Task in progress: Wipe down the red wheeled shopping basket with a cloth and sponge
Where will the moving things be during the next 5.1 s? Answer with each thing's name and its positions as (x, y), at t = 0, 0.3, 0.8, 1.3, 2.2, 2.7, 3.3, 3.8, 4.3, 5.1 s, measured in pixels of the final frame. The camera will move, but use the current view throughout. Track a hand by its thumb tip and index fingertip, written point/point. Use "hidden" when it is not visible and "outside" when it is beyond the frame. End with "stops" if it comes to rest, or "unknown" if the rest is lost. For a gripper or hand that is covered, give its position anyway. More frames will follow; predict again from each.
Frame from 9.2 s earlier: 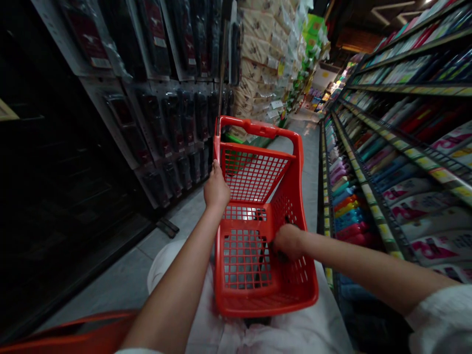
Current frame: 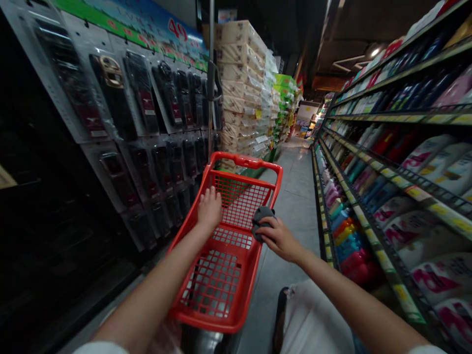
red wheeled shopping basket: (226, 236) (223, 229) (215, 230) (207, 227) (199, 225) (198, 222) (204, 215) (205, 214) (202, 217) (203, 213)
dark gray cleaning cloth: (262, 221) (270, 200) (281, 199) (256, 197) (279, 177) (286, 183) (276, 181) (270, 186) (254, 212) (266, 186)
left hand: (220, 204)/(220, 198) (262, 239)/(262, 241) (248, 243)/(250, 245) (237, 232)/(236, 236) (225, 235)/(222, 244) (219, 232)/(215, 240) (220, 227)/(215, 235) (222, 225)/(216, 234) (222, 223)/(219, 230) (222, 221)/(215, 232)
right hand: (264, 233)/(256, 231) (267, 210)/(261, 208) (279, 203)/(272, 199) (249, 210)/(247, 208) (268, 187)/(265, 186) (280, 175)/(280, 171) (273, 180)/(275, 173) (263, 192)/(271, 184) (262, 216)/(254, 206) (260, 190)/(260, 178)

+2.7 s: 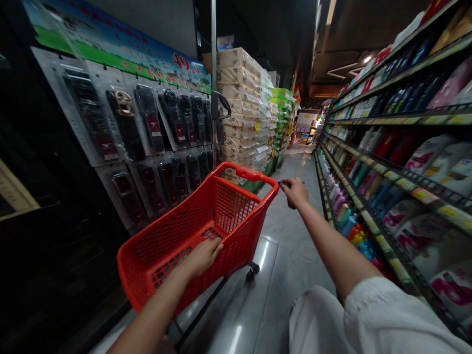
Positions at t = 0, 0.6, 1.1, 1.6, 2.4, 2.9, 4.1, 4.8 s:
red wheeled shopping basket: (203, 236) (208, 229) (209, 228) (207, 230) (208, 226) (208, 227) (209, 228) (213, 225)
dark gray cleaning cloth: (288, 192) (277, 191) (272, 196) (257, 223) (268, 196) (240, 225) (283, 203) (273, 203)
left hand: (223, 245)/(220, 254) (224, 239)/(219, 248) (226, 238)/(221, 247) (226, 235)/(224, 243) (226, 233)/(219, 246) (227, 234)/(221, 245) (220, 229)/(214, 243) (225, 230)/(219, 245)
right hand: (281, 185)/(281, 180) (274, 190)/(276, 183) (265, 203)/(273, 193) (265, 227)/(257, 217) (263, 200)/(262, 189) (248, 221)/(243, 219) (288, 198)/(285, 191) (269, 205)/(272, 195)

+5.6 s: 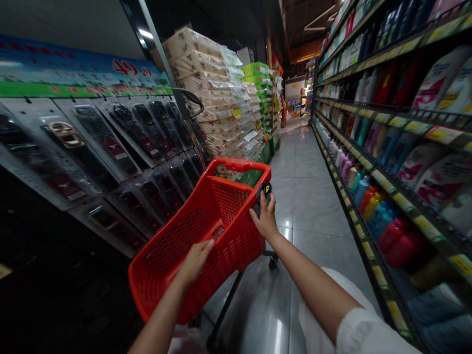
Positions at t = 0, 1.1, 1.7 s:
dark gray cleaning cloth: (262, 200) (247, 228) (232, 252)
right hand: (253, 208)/(261, 190) (243, 229)/(241, 220) (229, 252)/(226, 243)

